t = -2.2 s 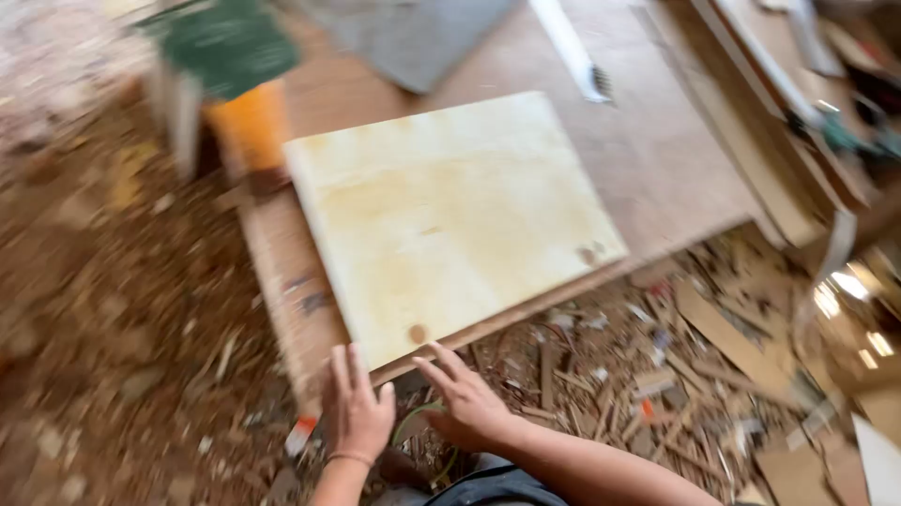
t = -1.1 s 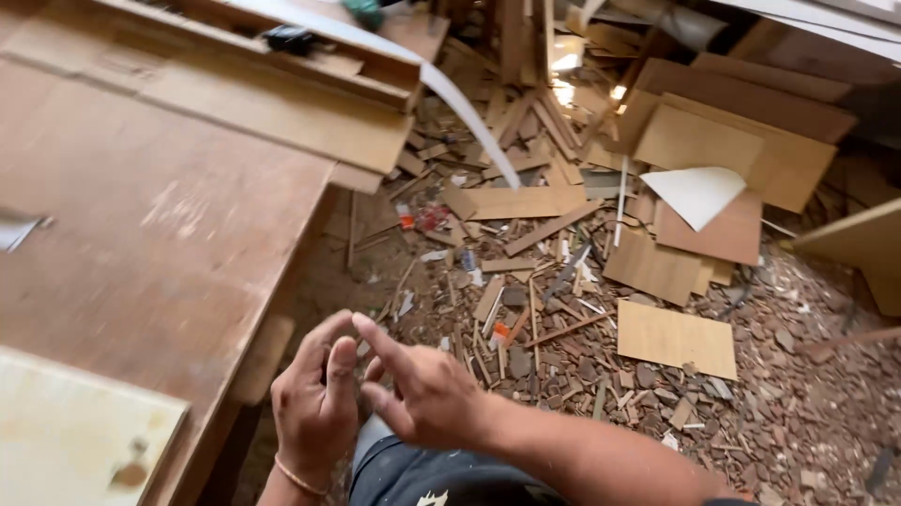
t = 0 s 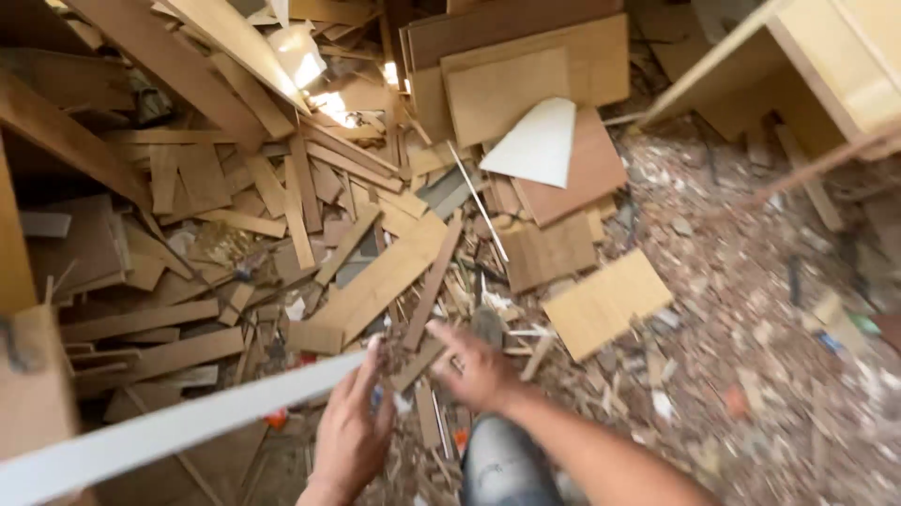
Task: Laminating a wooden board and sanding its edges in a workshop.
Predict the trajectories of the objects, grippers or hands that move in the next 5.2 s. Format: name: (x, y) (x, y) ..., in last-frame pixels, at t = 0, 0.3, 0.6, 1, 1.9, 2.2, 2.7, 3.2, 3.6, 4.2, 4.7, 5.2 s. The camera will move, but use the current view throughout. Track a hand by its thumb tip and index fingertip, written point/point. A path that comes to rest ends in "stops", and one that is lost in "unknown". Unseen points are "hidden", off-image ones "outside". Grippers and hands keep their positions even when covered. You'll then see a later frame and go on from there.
fan-shaped laminate offcut, white on one side and dark on the other: (536, 145) (536, 145) (536, 145) (610, 119) outside hidden hidden hidden hidden hidden hidden hidden
left hand: (399, 401)/(386, 347) (496, 341)/(482, 312) (537, 318)/(517, 292) (512, 358)/(490, 349) outside outside outside unknown
right hand: (449, 374)/(446, 326) (537, 267)/(548, 249) (573, 180)/(563, 189) (595, 200)/(595, 201) outside outside unknown

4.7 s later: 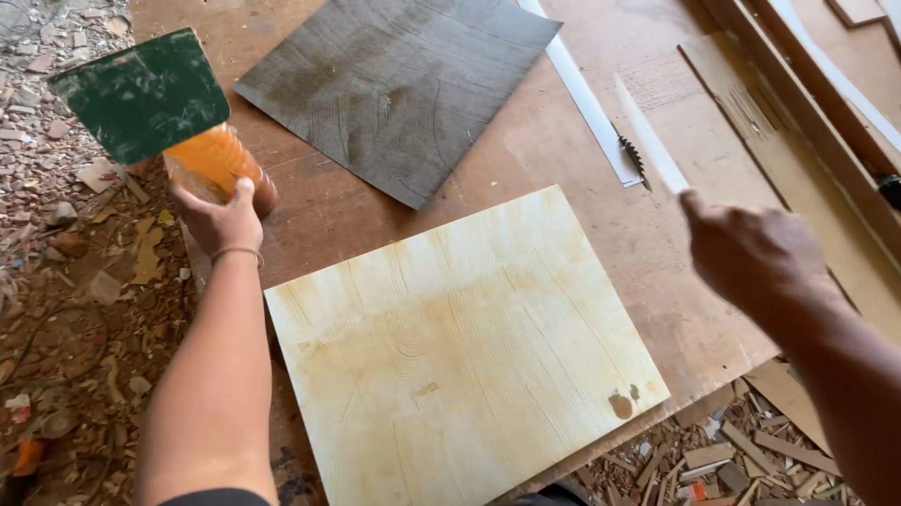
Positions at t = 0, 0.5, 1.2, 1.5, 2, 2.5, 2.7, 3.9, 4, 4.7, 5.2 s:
fan-shaped laminate offcut, white on one side and dark on the other: (659, 152) (602, 284) (695, 201) (591, 325) (664, 257) (688, 204) (614, 383) (634, 402) (644, 353) (699, 340) (649, 396)
orange plastic glue bottle: (222, 171) (282, 201) stops
green plastic glue spreader: (144, 96) (223, 131) stops
left hand: (250, 178)/(167, 176) (350, 329)/(312, 314) (425, 386)/(379, 371) (432, 396)/(388, 377) (463, 393)/(420, 379) (518, 432)/(476, 411) (512, 425)/(466, 406) (560, 417)/(518, 390) (559, 417)/(518, 390) (559, 422)/(511, 397) (571, 413)/(521, 389)
right hand: (598, 310)/(587, 275) (602, 324)/(584, 298) (642, 318)/(622, 281) (659, 310)/(634, 275) (689, 249)/(681, 220) (687, 294)/(663, 267) (674, 330)/(653, 293) (693, 324)/(688, 294) (701, 330)/(691, 300) (757, 300)/(750, 286) (719, 337)/(711, 305)

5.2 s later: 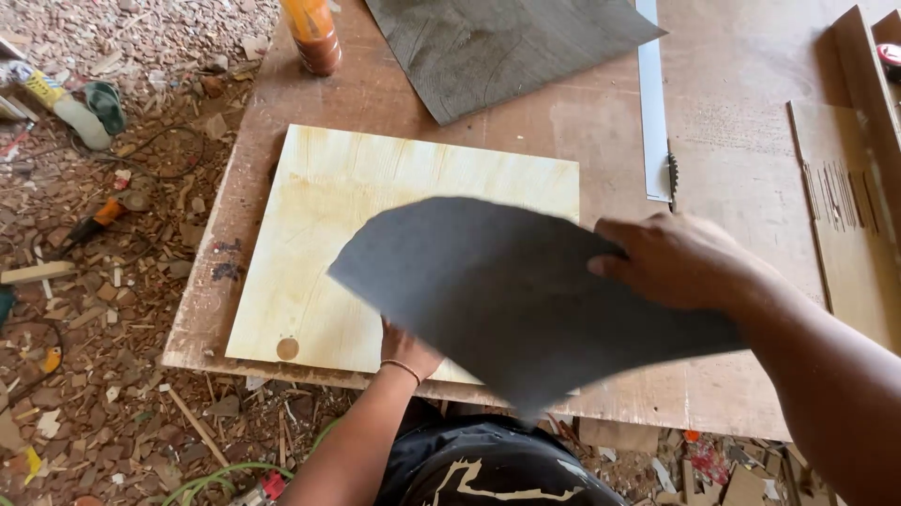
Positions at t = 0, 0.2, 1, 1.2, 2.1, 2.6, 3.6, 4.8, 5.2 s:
fan-shaped laminate offcut, white on one side and dark on the other: (507, 295) (632, 119) (581, 122) (474, 285) (421, 305) (381, 268) (374, 72) (586, 142) (606, 151)
left hand: (460, 320)/(432, 281) (454, 320)/(429, 277) (446, 319)/(418, 278) (442, 317)/(421, 282) (430, 325)/(407, 287) (418, 318)/(392, 286) (406, 334)/(373, 298) (440, 354)/(416, 309) (438, 358)/(418, 311)
right hand: (589, 262)/(607, 245) (653, 191)/(670, 187) (539, 242)/(555, 228) (539, 243)/(553, 231) (474, 244)/(489, 226) (420, 216)/(436, 197) (424, 130)/(434, 118) (646, 215)/(646, 187) (646, 204)/(648, 183)

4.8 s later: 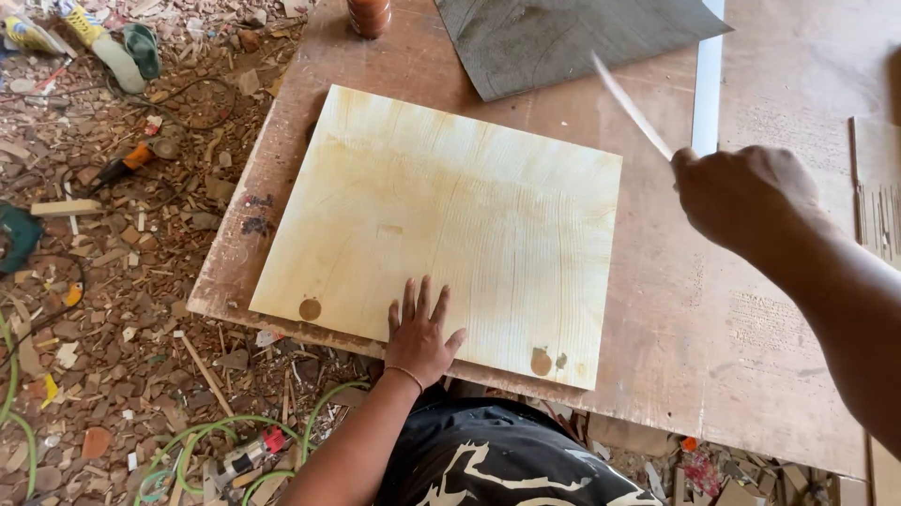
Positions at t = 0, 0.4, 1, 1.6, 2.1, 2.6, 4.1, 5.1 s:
fan-shaped laminate offcut, white on one side and dark on the other: (648, 129) (666, 142) (564, 254) (471, 171) (379, 68) (385, 155) (644, 139) (553, 299)
left hand: (465, 332)/(445, 286) (463, 335)/(446, 288) (463, 332)/(444, 288) (457, 330)/(434, 290) (447, 330)/(423, 286) (434, 324)/(409, 282) (476, 317)/(465, 271) (479, 316)/(461, 275)
right hand: (703, 210)/(704, 182) (702, 199)/(706, 179) (605, 214)/(620, 209) (488, 161)/(503, 148) (409, 168)/(422, 160) (395, 193)/(409, 170) (666, 181)/(687, 179) (609, 272)/(637, 259)

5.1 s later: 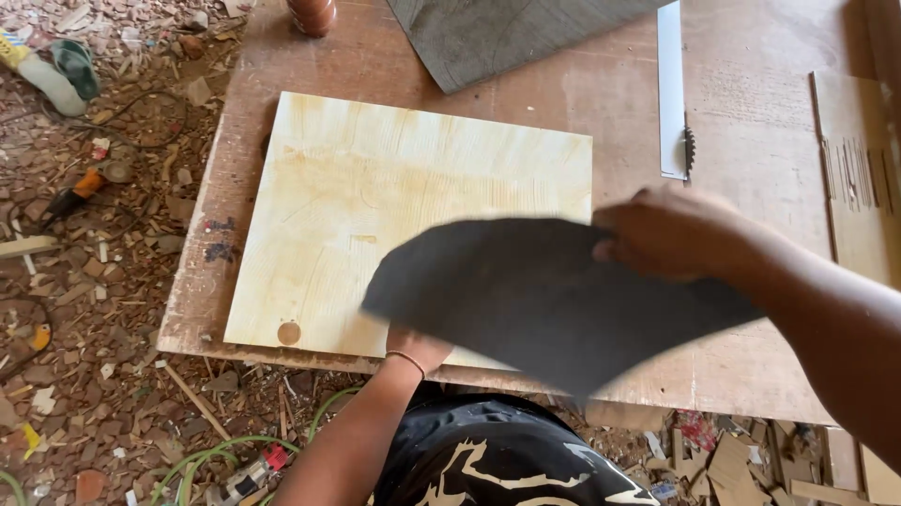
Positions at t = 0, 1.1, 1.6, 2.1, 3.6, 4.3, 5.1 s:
fan-shaped laminate offcut, white on one side and dark on the other: (542, 295) (519, 170) (421, 219) (389, 135) (481, 251) (574, 286) (596, 261)
left hand: (468, 316)/(446, 276) (456, 302)/(425, 258) (423, 286)/(410, 264) (426, 320)/(424, 329) (442, 338)/(406, 296) (452, 327)/(418, 279) (455, 314)/(414, 269)
right hand: (596, 262)/(622, 245) (529, 174)/(537, 155) (473, 166)/(480, 146) (419, 148)/(431, 134) (499, 221)/(514, 200) (608, 231)/(627, 213) (629, 240)/(652, 226)

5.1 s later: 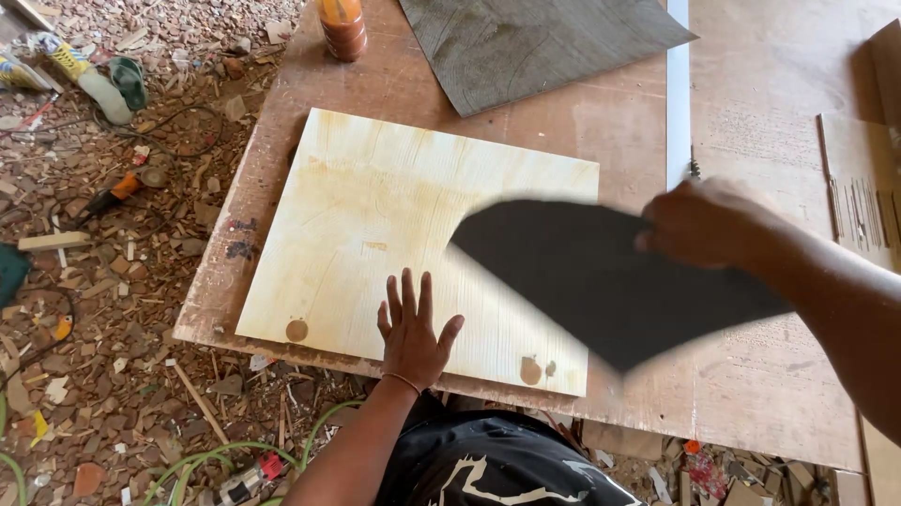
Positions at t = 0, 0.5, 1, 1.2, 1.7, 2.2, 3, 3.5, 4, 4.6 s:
fan-shaped laminate offcut, white on one side and dark on the other: (598, 274) (633, 140) (604, 223) (594, 211) (529, 105) (380, 246) (368, 181) (543, 161) (632, 142) (564, 155)
left hand: (461, 318)/(425, 273) (463, 319)/(425, 274) (461, 314)/(418, 271) (458, 314)/(416, 271) (409, 303)/(365, 259) (263, 246)/(231, 212) (368, 256)/(343, 225) (376, 296)/(353, 249) (447, 252)/(429, 207) (500, 264)/(479, 225)
right hand: (630, 254)/(653, 243) (650, 229)/(673, 221) (636, 228)/(657, 226) (618, 223)/(641, 226) (546, 198)/(567, 199) (395, 192)/(413, 186) (408, 126)/(437, 132) (576, 146)/(605, 147) (627, 163)/(642, 173) (615, 170)/(639, 183)

